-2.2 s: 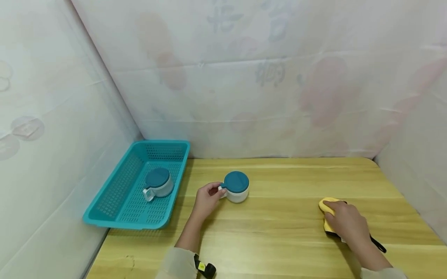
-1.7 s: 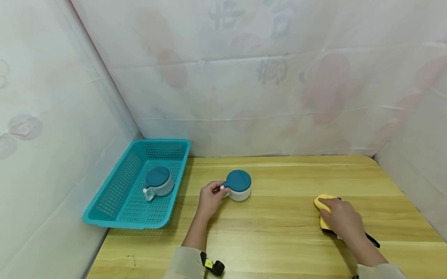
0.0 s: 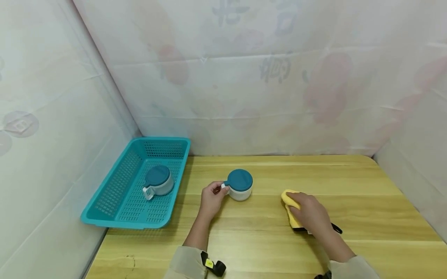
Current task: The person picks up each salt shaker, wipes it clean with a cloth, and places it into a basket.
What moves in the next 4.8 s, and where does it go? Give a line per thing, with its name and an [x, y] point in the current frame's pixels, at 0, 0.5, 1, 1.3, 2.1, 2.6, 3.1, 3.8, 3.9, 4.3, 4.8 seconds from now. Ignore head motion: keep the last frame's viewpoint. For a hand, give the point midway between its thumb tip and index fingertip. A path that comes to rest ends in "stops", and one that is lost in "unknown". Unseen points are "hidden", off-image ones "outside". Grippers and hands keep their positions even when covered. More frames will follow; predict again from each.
yellow cloth with black trim: [293, 208] [266, 198] [258, 199] [257, 202] [255, 206] [254, 208] [253, 209] [249, 209] [248, 208] [240, 209] [238, 211]
right hand: [297, 202] [270, 193] [262, 194] [260, 198] [258, 202] [255, 205] [255, 205] [251, 204] [249, 203] [241, 202] [241, 204]

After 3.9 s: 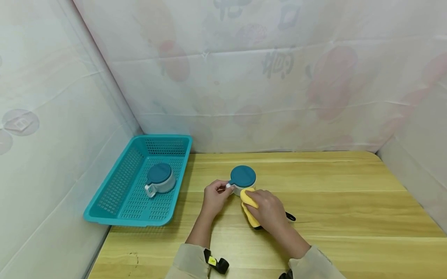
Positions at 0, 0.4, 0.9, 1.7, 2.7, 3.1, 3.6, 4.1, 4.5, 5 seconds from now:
yellow cloth with black trim: [250, 205] [243, 206] [241, 209] [241, 207] [263, 199] [252, 200] [248, 201] [256, 199] [262, 195] [264, 194]
right hand: [251, 201] [244, 200] [243, 201] [243, 200] [274, 184] [265, 186] [262, 188] [265, 185] [271, 181] [271, 181]

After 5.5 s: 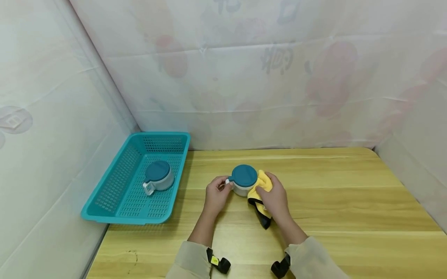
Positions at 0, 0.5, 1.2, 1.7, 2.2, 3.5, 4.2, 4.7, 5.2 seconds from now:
yellow cloth with black trim: [260, 194] [259, 195] [259, 199] [258, 200] [254, 206] [261, 206] [265, 199] [263, 203] [262, 203]
right hand: [269, 179] [269, 181] [267, 186] [267, 187] [262, 194] [266, 193] [271, 186] [268, 189] [267, 191]

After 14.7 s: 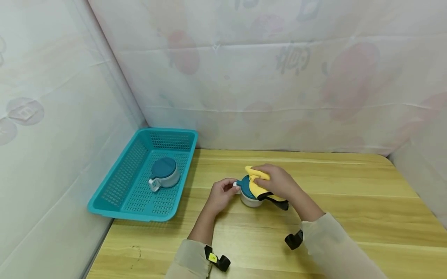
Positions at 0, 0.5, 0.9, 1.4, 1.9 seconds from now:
yellow cloth with black trim: [262, 185] [273, 183] [247, 187] [248, 188] [261, 193]
right hand: [259, 176] [267, 168] [245, 181] [247, 189] [259, 189]

